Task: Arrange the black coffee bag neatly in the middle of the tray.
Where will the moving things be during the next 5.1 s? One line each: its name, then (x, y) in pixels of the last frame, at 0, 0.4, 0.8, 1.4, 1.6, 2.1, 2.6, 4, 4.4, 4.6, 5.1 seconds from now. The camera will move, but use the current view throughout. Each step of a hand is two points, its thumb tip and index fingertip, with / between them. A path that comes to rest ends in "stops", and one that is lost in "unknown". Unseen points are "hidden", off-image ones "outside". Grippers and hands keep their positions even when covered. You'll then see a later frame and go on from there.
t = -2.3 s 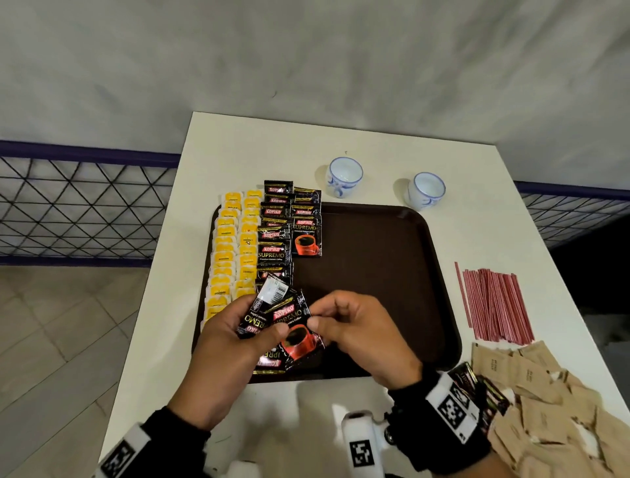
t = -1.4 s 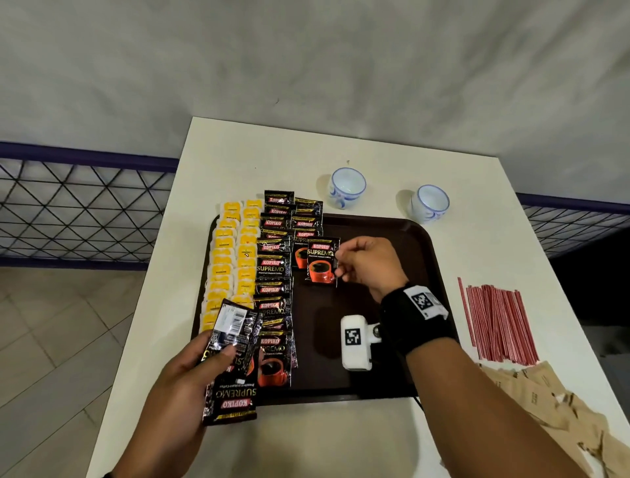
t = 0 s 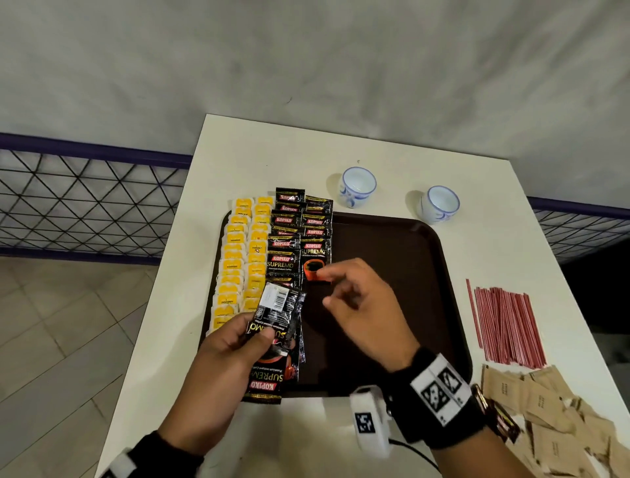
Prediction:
black coffee sachet: (275, 315) (294, 330) (330, 284) (319, 273) (317, 272) (315, 271) (315, 274) (317, 262) stops
black coffee sachet: (266, 375) (280, 392) (271, 374) (269, 378) (265, 379) (270, 379) (277, 362) (335, 324) (323, 301) (318, 293) (317, 289)
left hand: (269, 334)/(281, 317) (290, 343)/(301, 332) (277, 363)/(288, 334) (277, 368)/(287, 339) (271, 364)/(283, 340) (267, 361)/(282, 338) (270, 344)/(279, 331) (297, 339)/(294, 326) (276, 376)/(283, 368) (270, 389)/(281, 368) (278, 399)/(290, 380)
right hand: (327, 302)/(316, 278) (322, 336)/(304, 328) (342, 291)/(345, 297) (335, 272)/(337, 266) (332, 270)/(333, 264) (330, 270)/(332, 269) (332, 274)/(331, 275) (355, 322)/(362, 316) (339, 285)/(341, 282) (336, 276)/(337, 272) (329, 269)/(336, 263)

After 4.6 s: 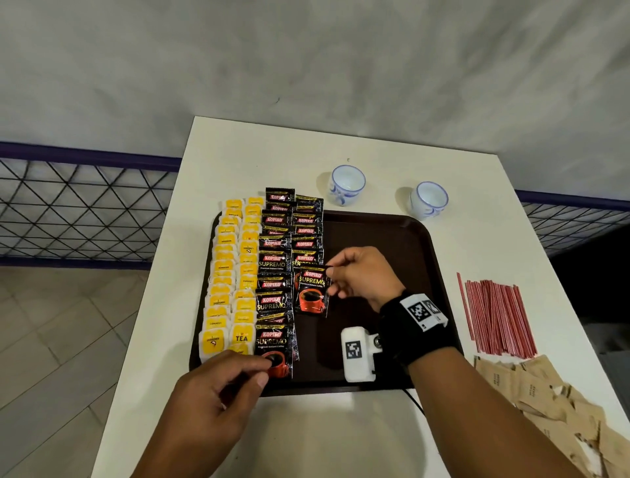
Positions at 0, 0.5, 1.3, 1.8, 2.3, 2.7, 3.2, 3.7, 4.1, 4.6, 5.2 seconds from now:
black coffee sachet: hidden hidden hidden hidden hidden hidden outside outside (298, 447) (283, 418) (330, 336)
black coffee sachet: hidden hidden hidden hidden hidden hidden (380, 426) (318, 386) (294, 361) (281, 347) (239, 355)
black coffee sachet: hidden hidden hidden hidden hidden hidden outside (291, 468) (268, 443) (263, 430) (224, 421)
small stack of brown sugar packets: hidden hidden (517, 460) (495, 444) (460, 403) stops
left hand: (263, 387)/(274, 366) (272, 397)/(283, 377) (482, 465)/(479, 427) (489, 477)/(499, 419) outside/(440, 453) (412, 477)/(397, 405) (399, 443)/(397, 420) (307, 388)/(323, 380) (280, 363)/(296, 358) (270, 349)/(287, 349) (218, 344)/(241, 339)
right hand: (328, 274)/(329, 270) (321, 267)/(328, 261) (527, 450)/(527, 434) (498, 469)/(499, 430) (498, 457)/(483, 421) (436, 471)/(430, 424) outside/(392, 401) (326, 436)/(333, 408) (304, 396)/(310, 385) (297, 366)/(293, 358) (355, 303)/(344, 299)

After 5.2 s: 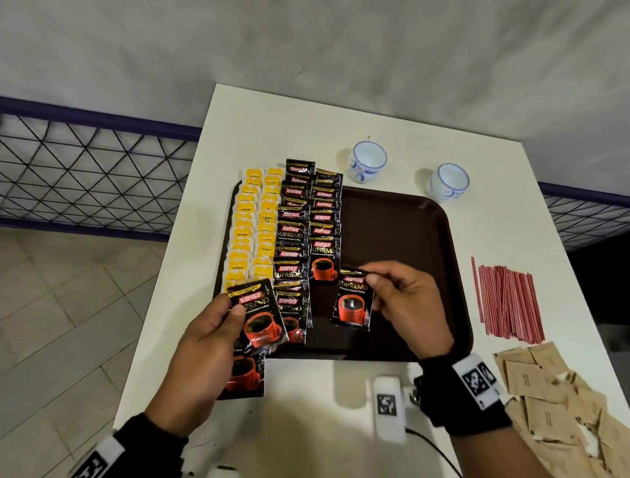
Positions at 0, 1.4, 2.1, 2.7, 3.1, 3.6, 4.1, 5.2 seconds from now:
black coffee sachet: (353, 299) (325, 272) (330, 253) stops
black coffee sachet: (258, 315) (265, 335) (291, 324) (326, 294) (341, 288) (323, 284) (323, 285) (326, 269)
black coffee sachet: (243, 375) (245, 395) (272, 376) (264, 357) (250, 361) (263, 358) (272, 347) (329, 303)
black coffee sachet: hidden hidden hidden (273, 305) (258, 311) (264, 312) (268, 304) (259, 330)
left hand: (238, 304)/(260, 301) (248, 318)/(256, 317) (281, 305)/(295, 298) (268, 343)/(279, 302) (254, 348)/(266, 309) (266, 348)/(269, 315) (278, 340)/(277, 309) (252, 327)/(261, 314)
right hand: (372, 276)/(361, 271) (338, 253)/(343, 248) (308, 317)/(316, 310) (342, 292)/(351, 290) (358, 283)/(359, 279) (338, 278)/(342, 275) (338, 280)/(342, 278) (344, 302)/(349, 298)

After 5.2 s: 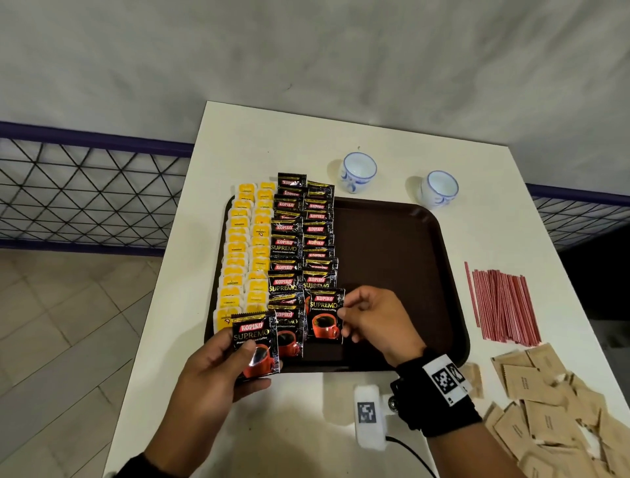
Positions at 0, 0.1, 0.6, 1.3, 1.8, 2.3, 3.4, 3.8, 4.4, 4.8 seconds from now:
black coffee sachet: (325, 314) (323, 314) (331, 311) (323, 313) (323, 312) (331, 314) (322, 310) (322, 304) (321, 296) (321, 296)
black coffee sachet: (255, 345) (256, 345) (259, 344) (274, 332) (327, 265) (328, 270) (290, 292) (309, 316) (328, 331) (325, 335)
left hand: (248, 342)/(256, 329) (249, 342)/(258, 331) (250, 343)/(259, 330) (263, 333)/(279, 322) (321, 256)/(319, 261) (321, 254)/(314, 242) (285, 290)/(279, 307) (295, 314)/(303, 323) (296, 372)/(306, 367) (299, 379)/(311, 377)
right hand: (340, 313)/(344, 309) (338, 311)/(342, 308) (345, 308)/(349, 304) (338, 306)/(340, 303) (339, 305)/(340, 303) (348, 309)/(350, 309) (338, 303)/(339, 299) (335, 305)/(334, 304) (347, 322)/(349, 323) (342, 321)/(344, 321)

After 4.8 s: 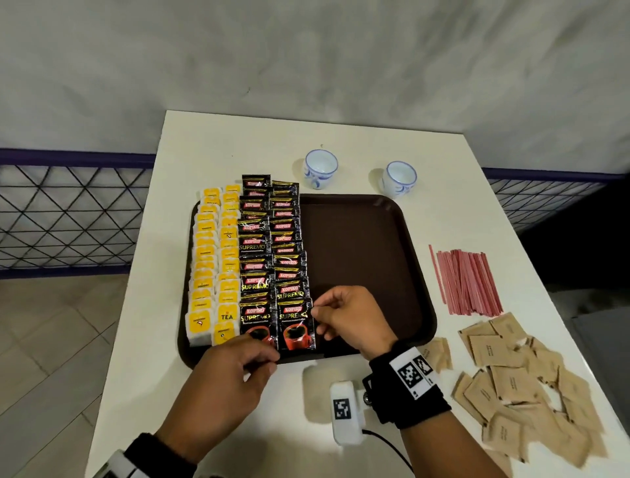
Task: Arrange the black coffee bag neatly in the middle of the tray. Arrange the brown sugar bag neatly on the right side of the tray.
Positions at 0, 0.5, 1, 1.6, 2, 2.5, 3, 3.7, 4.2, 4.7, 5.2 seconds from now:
dark brown tray: (306, 276) (306, 275) (274, 301) (273, 354) (288, 362) (299, 376) (319, 384) stops
black coffee sachet: (296, 325) (304, 464) stops
brown sugar packet: hidden hidden hidden hidden hidden hidden hidden (349, 373) (326, 361) (363, 310) (334, 285)
brown sugar packet: hidden hidden hidden hidden hidden hidden hidden hidden (317, 373) (297, 359) (262, 369)
bunch of brown sugar packets: hidden hidden hidden (493, 350) (482, 347) (473, 340) (474, 331) (314, 343) (292, 341) (272, 344) (236, 356)
small stack of brown sugar packets: (436, 354) (421, 358) (436, 354) hidden hidden hidden hidden hidden hidden hidden hidden
left hand: (275, 370)/(284, 366) (280, 377)/(278, 372) (235, 448)/(261, 416) outside outside outside (352, 451)/(352, 420) (319, 358)/(326, 333) (307, 360)/(311, 330) (279, 363)/(284, 336) (242, 374)/(249, 347)
right hand: (314, 311)/(315, 311) (420, 340)/(424, 332) (428, 365)/(437, 325) (506, 364)/(502, 334) (486, 369)/(478, 345) (495, 357)/(484, 335) (475, 337)/(480, 324) (335, 356)/(338, 332) (331, 349)/(339, 352) (371, 307)/(374, 297) (341, 267)/(337, 266)

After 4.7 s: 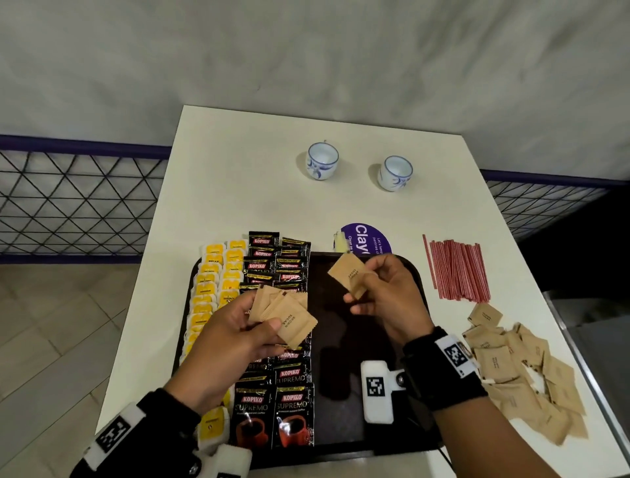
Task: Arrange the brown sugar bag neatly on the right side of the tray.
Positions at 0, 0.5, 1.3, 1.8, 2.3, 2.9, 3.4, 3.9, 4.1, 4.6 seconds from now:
brown sugar packet: (350, 274) (327, 256) (319, 255) (319, 257) (319, 263) stops
brown sugar packet: (291, 320) (260, 327) (266, 335) (266, 337) (277, 328) (305, 303) (350, 275) (344, 271) (334, 285) (323, 294)
bunch of brown sugar packets: (270, 306) (237, 314) (244, 321) (244, 322) (254, 312) (276, 297) (258, 305) (253, 308) stops
left hand: (275, 323)/(281, 300) (242, 330)/(249, 307) (247, 338)/(253, 314) (247, 340)/(255, 318) (259, 329)/(266, 308) (283, 305)/(286, 285) (258, 309)/(262, 291) (252, 312)/(256, 295) (252, 316)/(256, 299) (251, 317)/(256, 301)
right hand: (362, 281)/(365, 272) (338, 248)/(333, 245) (327, 245)/(322, 243) (330, 245)/(322, 243) (336, 244)/(334, 242) (308, 304)/(303, 278) (349, 282)/(347, 269) (356, 276)/(342, 275) (343, 284)/(338, 274) (327, 288)/(323, 286)

